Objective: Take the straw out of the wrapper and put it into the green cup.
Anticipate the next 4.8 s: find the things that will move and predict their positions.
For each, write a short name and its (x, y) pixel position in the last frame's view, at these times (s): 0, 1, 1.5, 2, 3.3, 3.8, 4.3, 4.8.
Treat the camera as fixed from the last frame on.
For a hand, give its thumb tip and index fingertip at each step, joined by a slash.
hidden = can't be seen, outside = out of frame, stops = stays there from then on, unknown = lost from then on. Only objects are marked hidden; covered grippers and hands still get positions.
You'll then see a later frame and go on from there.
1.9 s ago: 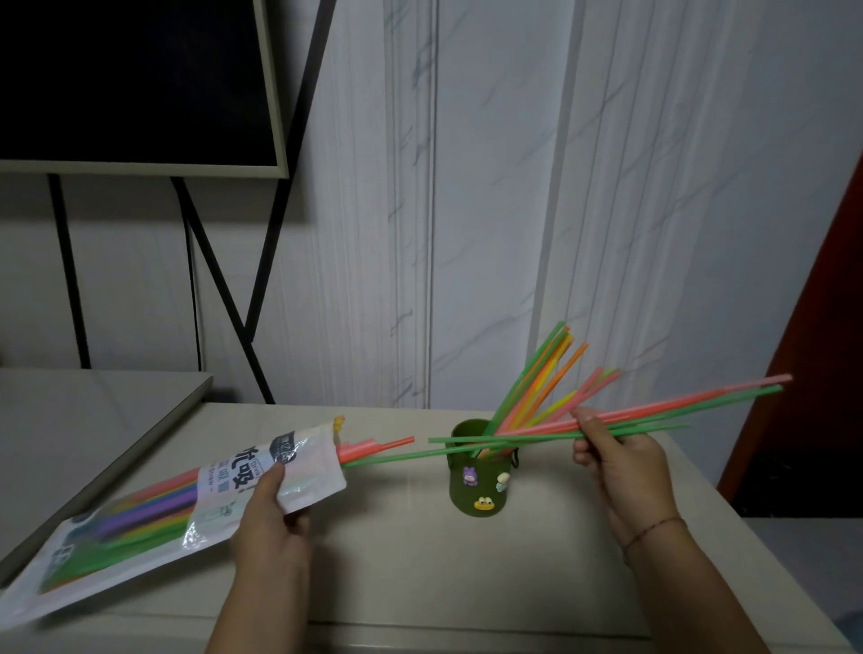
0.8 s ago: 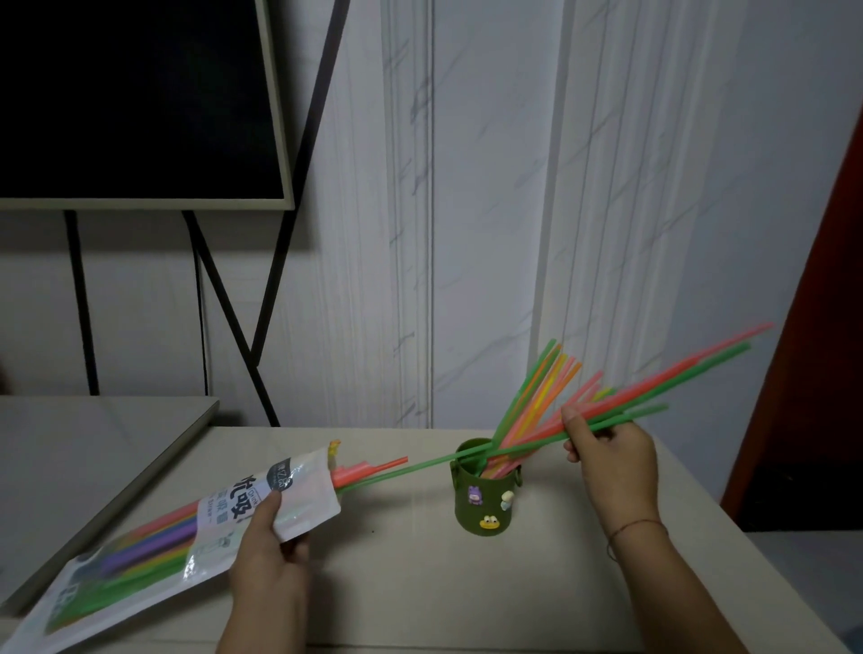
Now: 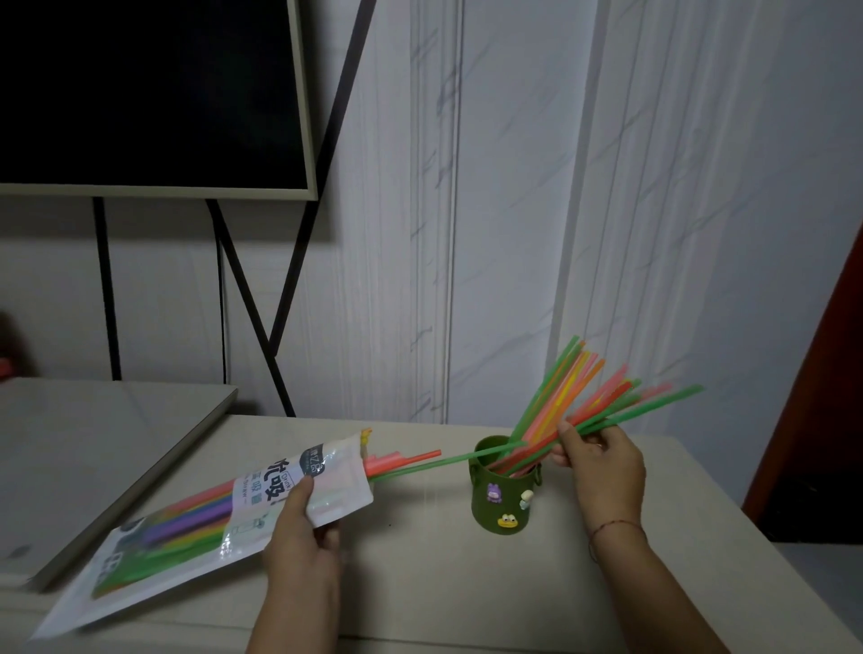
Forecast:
white plastic straw packet: (218, 526) (244, 507) (255, 496) (290, 471) (293, 511) (301, 504) (305, 499) (319, 489)
bunch of pink, red and green straws: (384, 465) (418, 472) (431, 476) (459, 486) (597, 460) (628, 427) (558, 409) (543, 417)
left hand: (313, 474)/(291, 477) (342, 471)/(317, 474) (353, 468)/(325, 460) (391, 465)/(369, 458) (385, 476)/(356, 477) (387, 471)/(367, 472) (392, 472)/(365, 470) (405, 473)/(380, 469)
right hand: (562, 421)/(564, 425) (494, 482)/(493, 475) (507, 464)/(495, 461) (469, 477)/(463, 476) (559, 448)/(557, 450) (585, 424)/(580, 428) (528, 439)/(528, 437) (525, 444)/(535, 450)

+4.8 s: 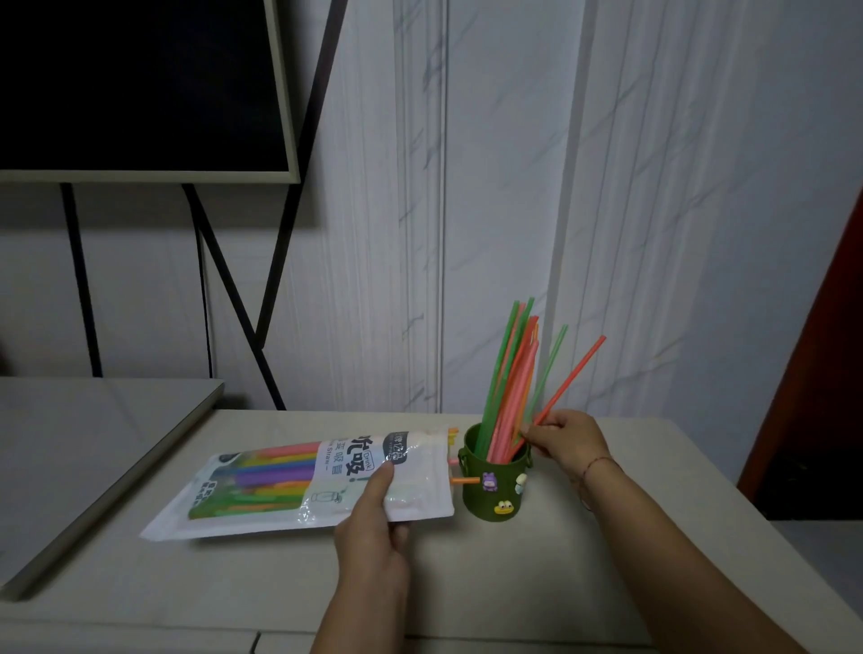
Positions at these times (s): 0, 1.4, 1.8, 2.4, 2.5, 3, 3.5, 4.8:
white plastic straw packet: (307, 483) (342, 463) (341, 461) (321, 461) (325, 455) (308, 476) (318, 482) (317, 492)
bunch of yellow and orange straws: hidden (497, 449) (492, 460) (485, 464) (491, 467) (480, 458) (491, 453) (535, 441)
left hand: (398, 464)/(372, 460) (431, 456)/(407, 444) (429, 457)/(404, 441) (412, 451)/(383, 438) (417, 451)/(387, 438) (392, 456)/(366, 450) (404, 464)/(377, 460) (400, 462)/(377, 461)
right hand: (520, 430)/(531, 437) (503, 459)/(509, 445) (488, 453)/(484, 443) (507, 460)/(502, 456) (499, 451)/(491, 453) (528, 454)/(521, 449) (503, 440)/(503, 439) (499, 434)/(493, 435)

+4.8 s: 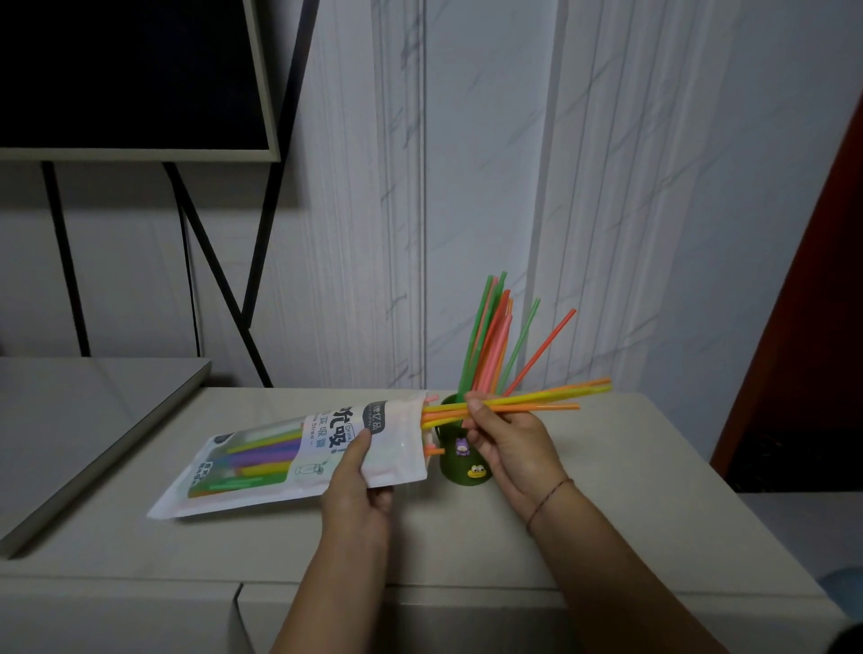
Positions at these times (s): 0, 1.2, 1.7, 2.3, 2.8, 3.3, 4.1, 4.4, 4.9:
white plastic straw packet: (297, 456) (280, 460) (285, 461) (295, 455) (293, 449) (289, 448) (291, 447) (294, 447) (291, 424)
bunch of yellow and orange straws: (502, 405) (570, 385) (558, 370) (559, 371) (551, 381) (549, 381) (543, 378) (536, 375) (536, 365)
bunch of pink straws: hidden (425, 419) (436, 423) (448, 424) (451, 425) (449, 425) (450, 425) (451, 426) (460, 432)
right hand: (468, 399)/(463, 400) (523, 383)/(519, 389) (505, 390)/(502, 399) (512, 386)/(509, 400) (491, 412)/(490, 430) (527, 392)/(524, 396) (532, 379)/(529, 397) (510, 391)/(508, 412) (485, 412)/(467, 437)

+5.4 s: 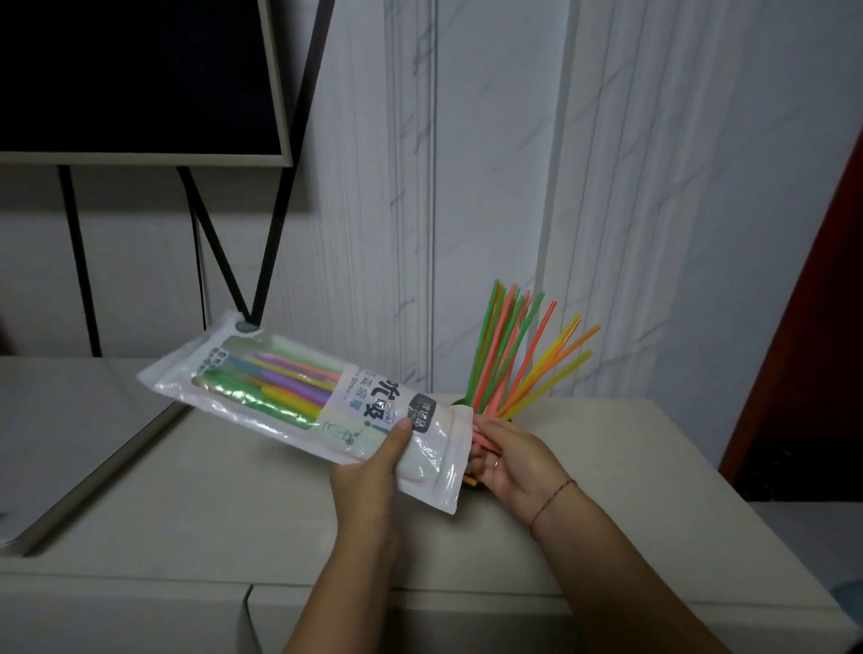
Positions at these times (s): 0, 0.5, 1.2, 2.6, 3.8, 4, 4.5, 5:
white plastic straw packet: (318, 407) (292, 458) (301, 452) (295, 455) (299, 461) (299, 462) (303, 459) (302, 456)
bunch of pink straws: (483, 441) (460, 427) (480, 419) (515, 415) (523, 395) (524, 397) (522, 400) (525, 392)
left hand: (412, 423)/(389, 412) (368, 428)/(349, 427) (383, 436)/(357, 432) (381, 441)/(356, 438) (381, 445)/(359, 443) (382, 445)/(359, 440) (385, 443)/(360, 438) (384, 437)/(362, 434)
right hand: (468, 418)/(457, 418) (505, 419)/(499, 420) (476, 412)/(470, 407) (496, 405)/(487, 414) (491, 409)/(492, 410) (512, 396)/(517, 411) (506, 406)/(513, 417) (434, 463)/(433, 450)

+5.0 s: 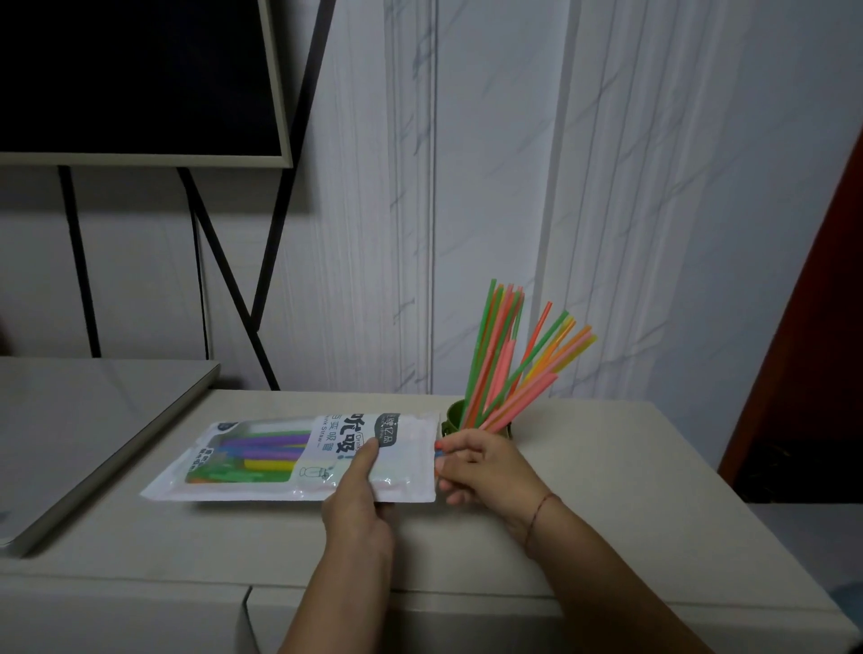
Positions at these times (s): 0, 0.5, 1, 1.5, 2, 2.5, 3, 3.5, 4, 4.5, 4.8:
white plastic straw packet: (302, 457) (285, 472) (280, 476) (279, 477) (281, 478) (307, 457) (291, 456) (296, 465) (270, 481) (278, 477) (284, 474)
bunch of blue, green and orange straws: (441, 457) (454, 442) (468, 431) (479, 425) (502, 417) (494, 423) (518, 414) (529, 404) (588, 396) (588, 383) (540, 387)
left hand: (383, 439)/(361, 435) (362, 438)/(341, 441) (359, 437)/(339, 440) (354, 437)/(338, 441) (357, 437)/(341, 438) (382, 433)/(360, 431) (368, 438)/(346, 433) (368, 442)/(350, 438) (348, 450)/(328, 455) (355, 449)/(338, 452) (362, 448)/(342, 451)
right hand: (434, 464)/(433, 452) (484, 434)/(479, 432) (490, 413)/(491, 420) (507, 399)/(508, 402) (497, 399)/(490, 403) (458, 420)/(460, 417) (506, 399)/(509, 404) (510, 392)/(503, 401) (572, 378)/(569, 388) (562, 372)/(558, 383) (501, 396)/(503, 412)

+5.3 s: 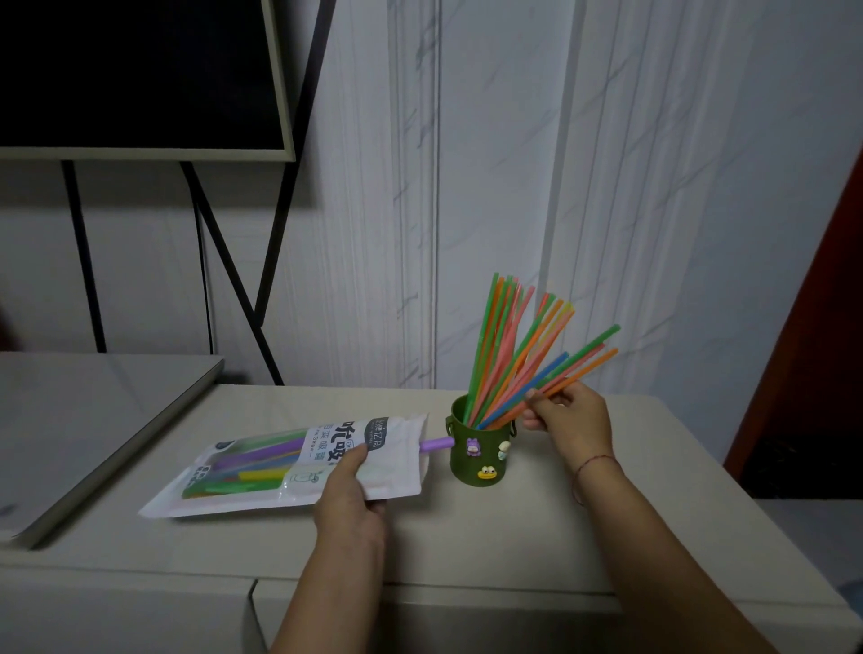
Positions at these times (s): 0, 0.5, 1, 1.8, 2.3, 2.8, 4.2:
white plastic straw packet: (297, 467) (300, 465) (294, 438) (293, 398) (287, 449) (281, 460) (271, 466)
bunch of purple and yellow straws: (434, 444) (436, 445) (448, 444) (463, 469) (440, 446) (454, 429) (515, 406)
left hand: (372, 440)/(352, 442) (376, 440)/(355, 442) (380, 428)/(354, 424) (395, 413)/(372, 406) (371, 427)/(345, 425) (362, 430)/(341, 428) (353, 436)/(330, 435)
right hand: (530, 389)/(530, 392) (506, 407)/(507, 411) (473, 432)/(465, 452) (457, 426)/(434, 429) (447, 432)/(443, 438) (494, 410)/(492, 410) (502, 396)/(499, 404)

